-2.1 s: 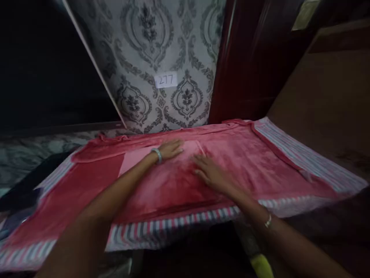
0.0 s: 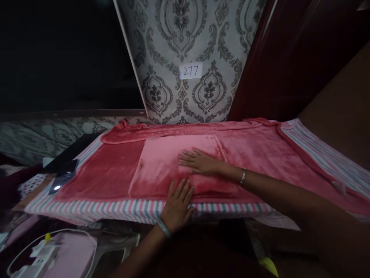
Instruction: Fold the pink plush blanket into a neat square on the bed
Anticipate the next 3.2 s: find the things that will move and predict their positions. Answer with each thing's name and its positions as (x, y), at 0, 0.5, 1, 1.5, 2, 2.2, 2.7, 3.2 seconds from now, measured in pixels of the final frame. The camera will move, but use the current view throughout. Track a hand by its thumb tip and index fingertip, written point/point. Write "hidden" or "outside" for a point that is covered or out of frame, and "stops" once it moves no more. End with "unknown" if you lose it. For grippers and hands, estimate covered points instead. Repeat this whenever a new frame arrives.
left hand: (194, 206)/(195, 187) (184, 198)/(191, 182) (184, 202)/(191, 187) (162, 191)/(160, 175) (160, 193)/(159, 177) (160, 191)/(158, 176) (188, 178)/(194, 165) (211, 151)/(216, 143)
right hand: (188, 173)/(179, 164) (173, 168)/(164, 162) (174, 146)/(171, 138) (152, 176)/(141, 171) (153, 152)/(149, 145) (152, 151)/(147, 143) (207, 186)/(199, 172) (204, 189)/(196, 175)

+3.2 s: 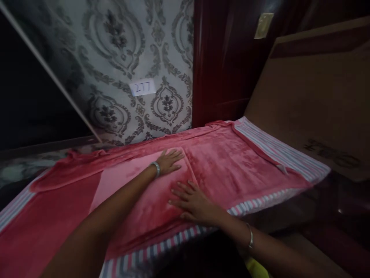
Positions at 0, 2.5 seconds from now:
folded pink plush blanket: (147, 197) (175, 208)
left hand: (180, 168)/(184, 158) (142, 250)/(148, 226)

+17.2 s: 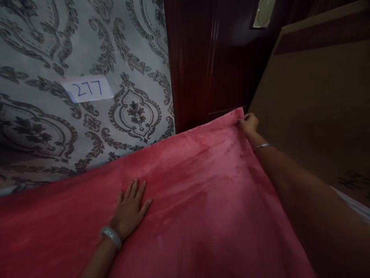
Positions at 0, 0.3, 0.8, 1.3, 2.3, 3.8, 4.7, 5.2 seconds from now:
large coral-pink plush blanket: (168, 212) (167, 205) (177, 209) (169, 223) (149, 226) (141, 272) (153, 240) (171, 223)
left hand: (149, 199)/(144, 182) (147, 201)/(145, 183) (148, 199)/(145, 182) (150, 191)/(146, 179) outside unknown
right hand: (240, 119)/(241, 118) (229, 135)/(228, 134) (253, 147)/(251, 148) (321, 193)/(320, 194) (362, 213)/(357, 213) (316, 190)/(311, 185) (309, 184)/(304, 183) (257, 150)/(259, 154)

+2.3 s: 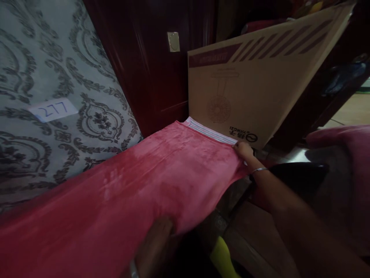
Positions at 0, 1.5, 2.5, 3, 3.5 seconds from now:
large coral-pink plush blanket: (133, 197) (129, 204) (135, 197) (145, 185) hidden
right hand: (233, 147)/(234, 148) (216, 143)/(217, 141) (218, 141)/(218, 142) (195, 131)/(198, 133) unknown

